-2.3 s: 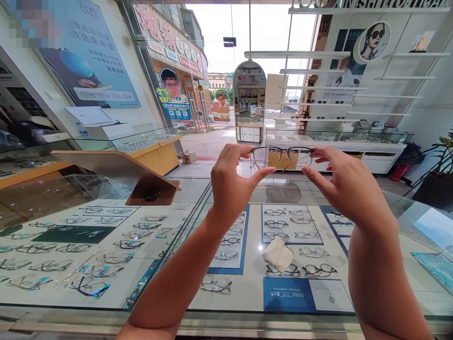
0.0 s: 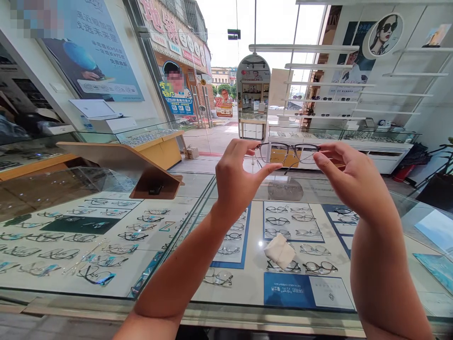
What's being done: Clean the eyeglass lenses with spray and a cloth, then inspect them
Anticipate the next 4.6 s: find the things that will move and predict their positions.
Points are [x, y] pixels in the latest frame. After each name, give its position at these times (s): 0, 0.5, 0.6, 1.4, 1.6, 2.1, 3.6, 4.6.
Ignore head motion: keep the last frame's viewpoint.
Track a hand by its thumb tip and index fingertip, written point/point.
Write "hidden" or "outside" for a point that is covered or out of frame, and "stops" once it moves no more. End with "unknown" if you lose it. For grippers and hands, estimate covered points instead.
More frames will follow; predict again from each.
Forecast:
dark rectangular eyeglasses: [289, 155] [287, 151] [287, 151] [283, 152] [280, 151] [281, 149] [283, 155] [336, 199]
left hand: [280, 163]/[262, 148] [277, 162]/[258, 143] [275, 161]/[258, 142] [272, 162]/[256, 138] [268, 161]/[254, 139] [270, 160]/[254, 138] [273, 165]/[260, 140] [315, 204]/[314, 167]
right hand: [313, 155]/[314, 151] [322, 149]/[317, 151] [324, 148]/[318, 151] [321, 148]/[314, 150] [317, 150]/[313, 152] [319, 147]/[312, 152] [313, 151]/[306, 146] [350, 209]/[347, 214]

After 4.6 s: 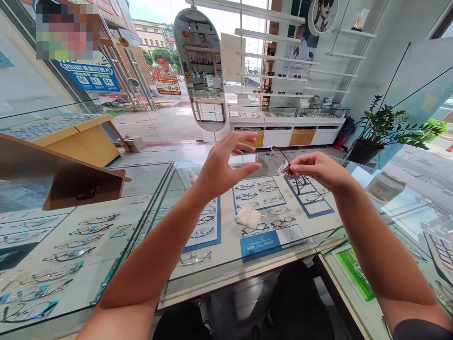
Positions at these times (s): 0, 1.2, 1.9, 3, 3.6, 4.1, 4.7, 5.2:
dark rectangular eyeglasses: [285, 165] hidden hidden hidden [292, 177] stops
thin round-rimmed eyeglasses: hidden hidden hidden [257, 165] [232, 180] [233, 180] [238, 180] [238, 178]
left hand: [263, 169]/[259, 138] [237, 190]/[237, 188] [236, 190]/[236, 189] [227, 184]/[229, 188] [232, 184]/[230, 181] [233, 185]/[229, 183] [205, 170]/[196, 170] [226, 177]/[226, 178]
right hand: [289, 169]/[290, 175] [316, 181]/[317, 185] [312, 178]/[315, 177] [255, 159]/[259, 167] [234, 178]/[235, 183] [236, 177]/[236, 182] [241, 178]/[241, 184] [242, 173]/[243, 178]

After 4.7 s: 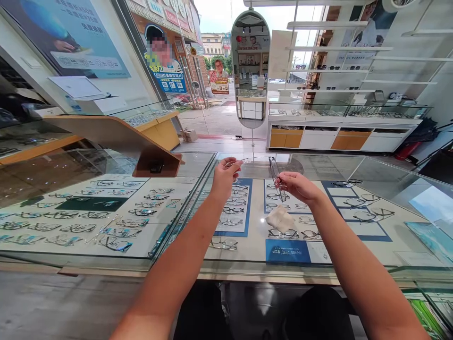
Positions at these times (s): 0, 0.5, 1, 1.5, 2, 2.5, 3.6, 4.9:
thin round-rimmed eyeglasses: [275, 177] [276, 174] [276, 174] [284, 165] [302, 155] [300, 158] [269, 176] [281, 165]
small spray bottle: [233, 171] [233, 171] [233, 171] [233, 171] [232, 170] [233, 170] [247, 175] hidden
left hand: [244, 162]/[236, 160] [264, 171]/[263, 173] [266, 173]/[265, 174] [263, 172]/[259, 176] [244, 166]/[235, 164] [243, 173]/[237, 169] [251, 160]/[249, 183] unknown
right hand: [280, 175]/[278, 181] [282, 169]/[281, 176] [279, 170]/[275, 175] [287, 166]/[285, 170] [306, 157]/[301, 159] [300, 160]/[299, 162] [268, 178]/[266, 182] [282, 167]/[278, 169]

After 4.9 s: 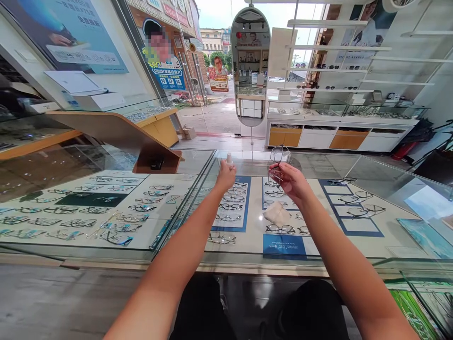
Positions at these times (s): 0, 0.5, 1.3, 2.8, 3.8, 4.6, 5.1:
thin round-rimmed eyeglasses: [278, 162] [282, 163] [287, 161] [272, 171] [275, 166] stops
beige cleaning cloth: [277, 214] [277, 214] [276, 199] [266, 194] [270, 190] [263, 188] [264, 192]
right hand: [279, 164]/[275, 167] [284, 161]/[280, 164] [289, 158]/[285, 160] [274, 169]/[273, 172] [276, 167]/[275, 170] [271, 171]/[272, 176] [275, 167]/[276, 173]

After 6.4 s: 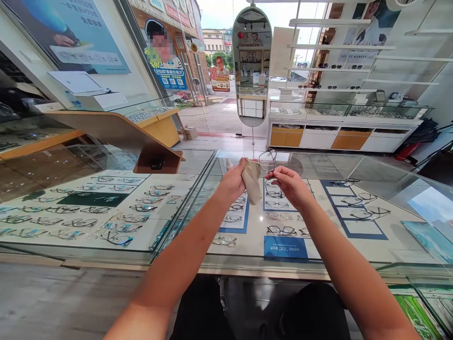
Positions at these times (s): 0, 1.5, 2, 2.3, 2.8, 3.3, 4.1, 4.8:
left hand: [247, 155]/[255, 161] [258, 162]/[262, 173] [257, 162]/[261, 171] [262, 166]/[261, 170] [266, 175]/[263, 169] [268, 175]/[264, 170] [261, 165]/[262, 169] [269, 174]/[265, 173]
right hand: [274, 172]/[273, 176] [264, 181]/[264, 186] [262, 182]/[262, 188] [263, 182]/[262, 188] [267, 178]/[265, 183] stops

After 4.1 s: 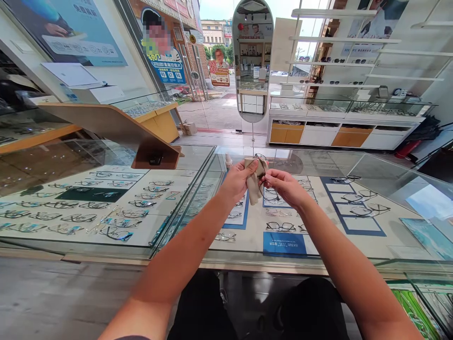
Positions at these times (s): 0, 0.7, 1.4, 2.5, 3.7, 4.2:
thin round-rimmed eyeglasses: [262, 168] [263, 166] [262, 168] [268, 165] [293, 153] [283, 175]
beige cleaning cloth: [253, 179] [255, 175] [255, 176] [251, 166] [263, 191] hidden
left hand: [261, 161]/[262, 165] [269, 170]/[265, 169] [266, 170]/[265, 166] [239, 150]/[244, 152] [270, 168]/[273, 176] [275, 182]/[267, 152]
right hand: [264, 177]/[265, 183] [266, 176]/[266, 182] [268, 174]/[265, 180] [267, 173]/[268, 176] [294, 154]/[292, 158] [287, 171]/[287, 178]

